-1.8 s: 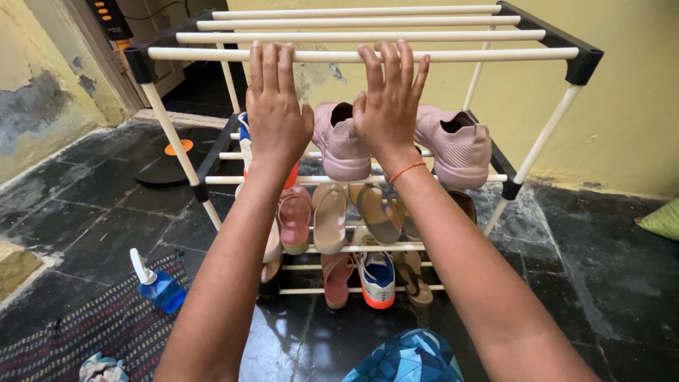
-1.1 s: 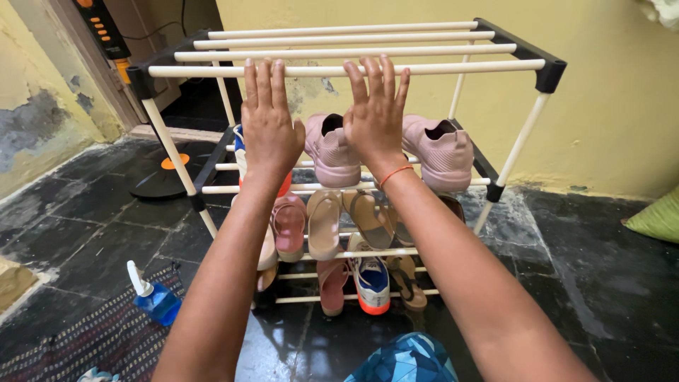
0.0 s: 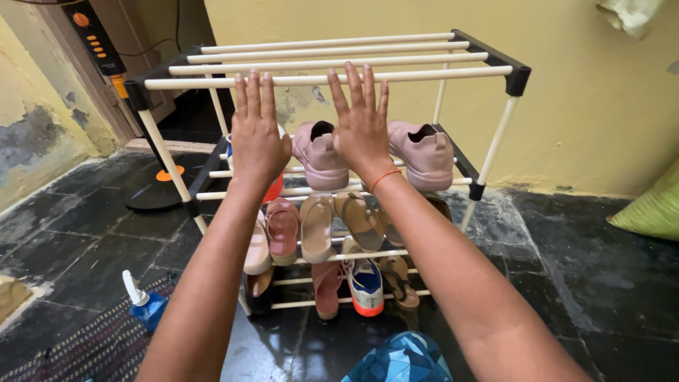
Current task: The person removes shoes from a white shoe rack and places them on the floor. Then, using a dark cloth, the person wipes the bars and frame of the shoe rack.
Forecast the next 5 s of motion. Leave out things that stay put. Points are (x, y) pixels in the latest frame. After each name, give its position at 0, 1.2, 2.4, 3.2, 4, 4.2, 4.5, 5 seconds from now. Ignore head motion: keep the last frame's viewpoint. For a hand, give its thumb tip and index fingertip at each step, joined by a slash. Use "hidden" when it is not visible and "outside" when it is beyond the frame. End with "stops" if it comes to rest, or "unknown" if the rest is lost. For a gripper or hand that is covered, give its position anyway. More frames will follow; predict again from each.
white sneaker with orange sole: (276, 175) (276, 175) (288, 198) (518, 307) (496, 336) stops
left hand: (279, 132)/(263, 76) (276, 211)/(222, 192) (336, 249)/(263, 240) outside/(490, 330) (353, 248)/(327, 209) (299, 221)/(275, 185) (305, 202)/(288, 168) (317, 193)/(308, 167)
right hand: (345, 125)/(333, 71) (271, 207)/(280, 161) (292, 246)/(311, 192) (520, 356)/(539, 343) (360, 228)/(366, 203) (295, 209)/(295, 175) (304, 200)/(301, 164) (309, 177)/(327, 138)

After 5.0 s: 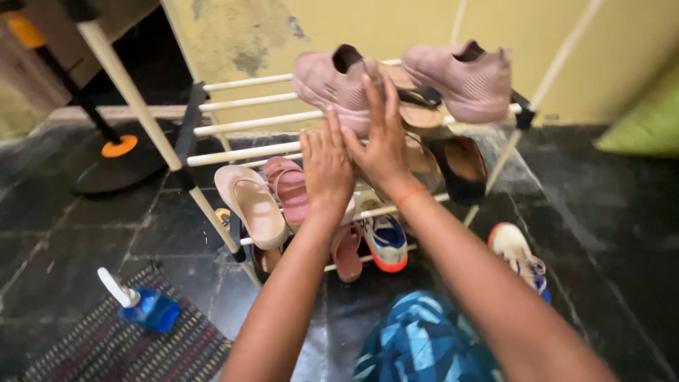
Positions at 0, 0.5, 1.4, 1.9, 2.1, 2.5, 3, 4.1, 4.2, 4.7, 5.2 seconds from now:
white sneaker with orange sole: (520, 263) (520, 263) (520, 263) (520, 263) (520, 263) (520, 263) (536, 257) (543, 257) stops
pink knit slip-on shoe: (334, 85) (349, 87) (386, 118) (549, 223) (602, 227) (611, 251) (587, 269) (598, 274) stops
tan sandal with black straps: (414, 101) (414, 101) (414, 101) (414, 101) (414, 101) (414, 101) (414, 101) (414, 101) (414, 101) (400, 92) (509, 160)
left hand: (345, 146)/(333, 116) (349, 145)/(326, 116) (405, 195)/(361, 162) (559, 303)/(507, 268) (594, 325)/(541, 269) (564, 333)/(526, 279) (555, 314)/(521, 274) (400, 173)/(371, 120) (403, 173)/(371, 118) (391, 157)/(371, 114) (522, 192)/(508, 172)
right hand: (344, 128)/(370, 74) (342, 124)/(371, 73) (372, 174)/(411, 124) (543, 285)/(584, 244) (583, 283)/(635, 256) (583, 282)/(624, 271) (564, 312)/(587, 300) (387, 125)/(387, 97) (392, 126)/(389, 99) (410, 146)/(406, 116) (551, 248)/(564, 222)

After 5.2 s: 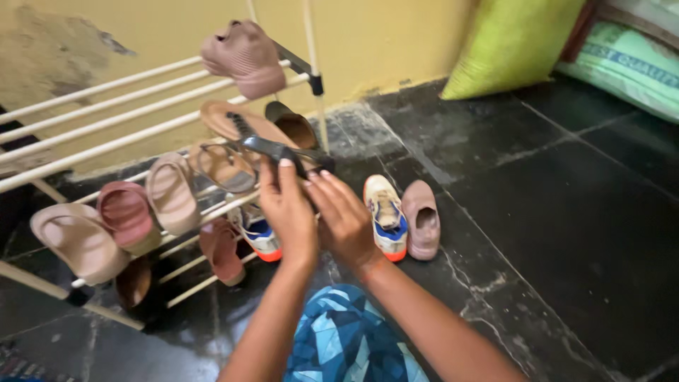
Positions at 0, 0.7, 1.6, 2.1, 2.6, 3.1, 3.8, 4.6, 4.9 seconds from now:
tan sandal with black straps: (260, 138) (454, 195) (450, 218) stops
pink knit slip-on shoe: (244, 58) (244, 58) (244, 58) (237, 67) (240, 63) (361, 143) (489, 230) (487, 240) (487, 240)
left hand: (286, 163)/(282, 149) (440, 257)/(430, 228) (366, 194)/(354, 165) (252, 109)/(229, 83) (256, 114)/(233, 79) (373, 217)/(361, 183) (473, 294)/(483, 263) (247, 243)/(229, 215) (64, 282)/(50, 269)
right hand: (318, 203)/(311, 179) (467, 225)/(463, 209) (373, 187)/(373, 176) (242, 91)/(275, 51) (242, 85)/(272, 40) (374, 192)/(416, 164) (478, 260)/(506, 248) (278, 222)/(292, 192) (119, 288)/(107, 246)

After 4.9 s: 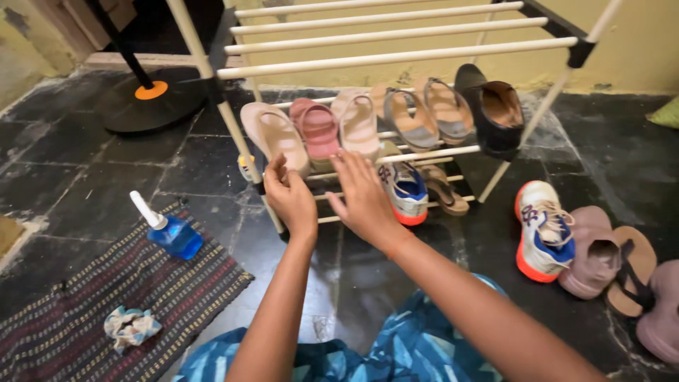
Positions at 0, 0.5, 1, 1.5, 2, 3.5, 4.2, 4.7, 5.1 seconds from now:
beige flip-flop: (274, 136) (278, 133) (277, 135) (329, 146) (499, 194) (576, 182) stops
left hand: (290, 170)/(282, 155) (275, 173)/(287, 168) (276, 173)/(276, 170) (356, 193)/(332, 197) (526, 241)/(482, 228) (560, 226)/(550, 217) (352, 160)/(367, 154) (348, 161)/(359, 165) (364, 163)/(377, 163)
right hand: (327, 193)/(336, 154) (290, 172)/(287, 153) (290, 186)/(282, 166) (358, 224)/(355, 192) (513, 268)/(522, 235) (578, 200)/(578, 195) (379, 178)/(385, 145) (364, 159)/(362, 144) (374, 176)/(370, 158)

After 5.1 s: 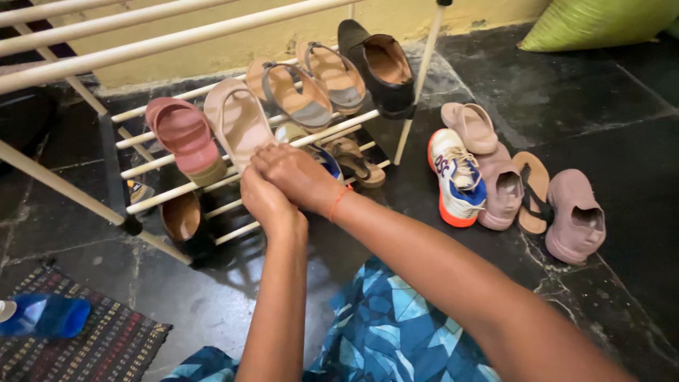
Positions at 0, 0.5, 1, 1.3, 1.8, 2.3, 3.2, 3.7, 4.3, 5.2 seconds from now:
beige flip-flop: (240, 122) (361, 127) (470, 150) (541, 114) (527, 124) (521, 126) stops
dark pink platform sandal: (186, 139) (186, 139) (186, 139) (186, 139) (186, 139) (186, 139) (182, 131) (181, 137) (214, 141) (549, 150)
left hand: (250, 165)/(267, 161) (406, 194)/(366, 181) (572, 213)/(506, 206) (589, 204)/(545, 176) (539, 201)/(502, 184) (447, 198)/(421, 176) (191, 178)/(192, 171) (182, 178)/(204, 166) (178, 175)/(230, 155) (533, 176)/(538, 181)
right hand: (267, 177)/(256, 158) (392, 207)/(385, 169) (531, 208)/(525, 184) (550, 165)/(555, 145) (519, 156)/(511, 138) (446, 148)/(447, 142) (204, 190)/(191, 148) (200, 181)/(199, 160) (230, 187)/(223, 178) (538, 185)/(539, 172)

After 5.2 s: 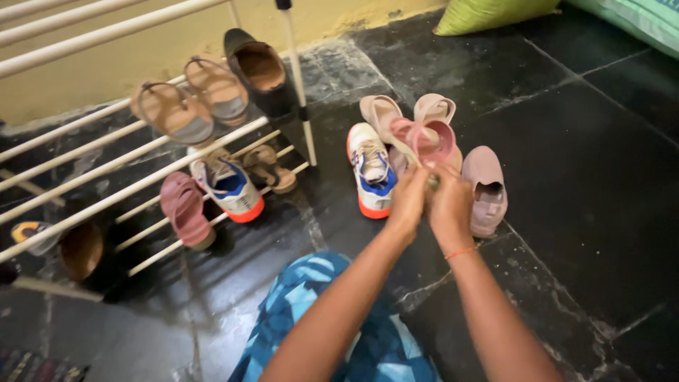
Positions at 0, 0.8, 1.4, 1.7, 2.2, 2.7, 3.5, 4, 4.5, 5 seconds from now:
dark pink platform sandal: (426, 143) (462, 156) (450, 168) stops
tan sandal with grey straps: (172, 112) (172, 112) (172, 112) (173, 110) (172, 120) (221, 141) (448, 130) (435, 139) (428, 144) (428, 144)
left hand: (425, 169)/(434, 173) (410, 188)/(405, 181) (194, 187)/(151, 165) (212, 203)/(164, 171) (207, 200)/(171, 174) (232, 176)/(247, 173) (430, 187)/(413, 180) (400, 197)/(385, 186) (256, 154)/(222, 135) (245, 178)/(214, 150)
right hand: (428, 178)/(428, 164) (424, 169)/(427, 155) (189, 165)/(189, 137) (185, 155)/(191, 131) (187, 159)/(188, 144) (252, 196)/(250, 178) (453, 176)/(458, 168) (428, 187)/(433, 177) (264, 156)/(261, 136) (245, 138)/(240, 126)

